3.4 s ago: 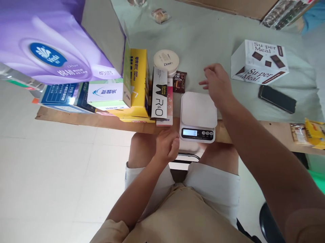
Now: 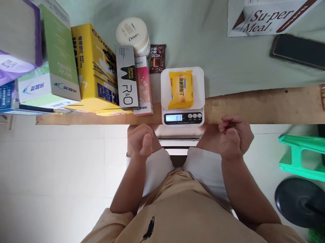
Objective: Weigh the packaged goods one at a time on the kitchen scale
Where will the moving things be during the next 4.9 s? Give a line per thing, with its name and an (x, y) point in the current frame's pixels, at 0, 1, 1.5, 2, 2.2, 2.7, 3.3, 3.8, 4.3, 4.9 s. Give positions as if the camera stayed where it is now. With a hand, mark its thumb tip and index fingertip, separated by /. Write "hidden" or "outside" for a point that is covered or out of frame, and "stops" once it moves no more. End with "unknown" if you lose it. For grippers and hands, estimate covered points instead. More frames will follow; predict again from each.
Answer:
yellow snack packet: (181, 89) (175, 87) (188, 86) (170, 37) (169, 50) (173, 49) stops
clear-wrapped pastry: (323, 98) (323, 98) (323, 98) (323, 98) (323, 98) (323, 98) outside outside (295, 104) (182, 91)
left hand: (149, 132)/(151, 140) (77, 125)/(129, 132) unknown
right hand: (227, 128)/(218, 121) (170, 93)/(176, 77) (181, 90)/(187, 69) (168, 42)/(169, 26) (165, 48)/(168, 38) (273, 101)/(268, 99) (320, 115)/outside (302, 116)/outside (262, 131)/(282, 106) (174, 114)/(177, 82)

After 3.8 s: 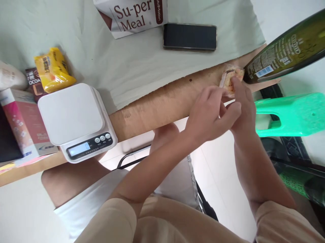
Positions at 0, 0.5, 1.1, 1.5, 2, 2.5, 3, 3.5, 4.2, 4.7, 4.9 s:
clear-wrapped pastry: (231, 80) (174, 109) (60, 129) (66, 125) (66, 125) (66, 125) (73, 123) (22, 79) stops
dark green pump bottle: (289, 49) (289, 49) (289, 49) (289, 49) (289, 49) (289, 49) (289, 49) (289, 49) (289, 49) outside (322, 39)
left hand: (237, 104)/(229, 102) (180, 143)/(175, 103) (38, 151)/(36, 124) (18, 211)/(55, 203) (37, 221)/(69, 218) unknown
right hand: (218, 102)/(230, 79) (169, 140)/(172, 111) (58, 161)/(42, 122) (116, 161)/(116, 143) (113, 177)/(111, 164) (77, 150)/(77, 130) (60, 132)/(55, 106) outside (253, 122)/(261, 114) (267, 62)/(301, 40) (259, 68)/(287, 47)

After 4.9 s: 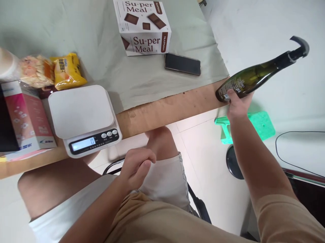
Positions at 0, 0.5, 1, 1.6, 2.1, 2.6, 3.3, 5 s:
dark green pump bottle: (252, 79) (201, 90) (27, 67) (24, 77) (32, 81) (32, 81) (32, 81) hidden
left hand: (153, 161)/(153, 168) (133, 142)/(138, 115) outside outside outside/(34, 200) outside/(31, 213) outside/(21, 219) unknown
right hand: (227, 90)/(240, 80) (168, 123)/(174, 105) (37, 129)/(53, 81) (31, 138)/(51, 88) (134, 105)/(135, 104) (127, 107)/(130, 110) (122, 109)/(126, 116) unknown

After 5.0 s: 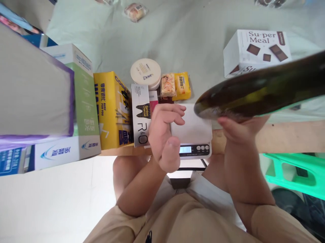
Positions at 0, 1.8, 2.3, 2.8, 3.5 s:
left hand: (177, 136)/(187, 128) (192, 142)/(182, 150) (192, 155)/(182, 156) (196, 153)/(184, 157) (203, 149)/(187, 155)

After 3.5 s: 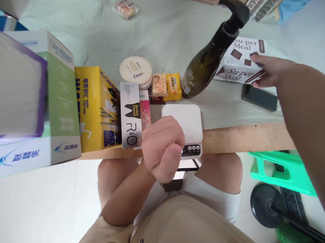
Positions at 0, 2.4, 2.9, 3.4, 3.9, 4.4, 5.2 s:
white Su-per Meal box: (242, 61) (269, 82) (324, 96) (214, 141) (198, 126) (207, 142) (207, 142)
left hand: (192, 149)/(177, 156) (193, 144)/(185, 158) (210, 146)/(203, 138) (160, 118)/(167, 105) (170, 113)/(170, 100) (151, 129)/(160, 127) (196, 171)/(187, 154)
right hand: (248, 60)/(250, 63) (285, 91)/(283, 88) (315, 133)/(308, 113) (232, 147)/(221, 125) (217, 139)/(210, 124) (229, 144)/(241, 131) (238, 159)/(234, 156)

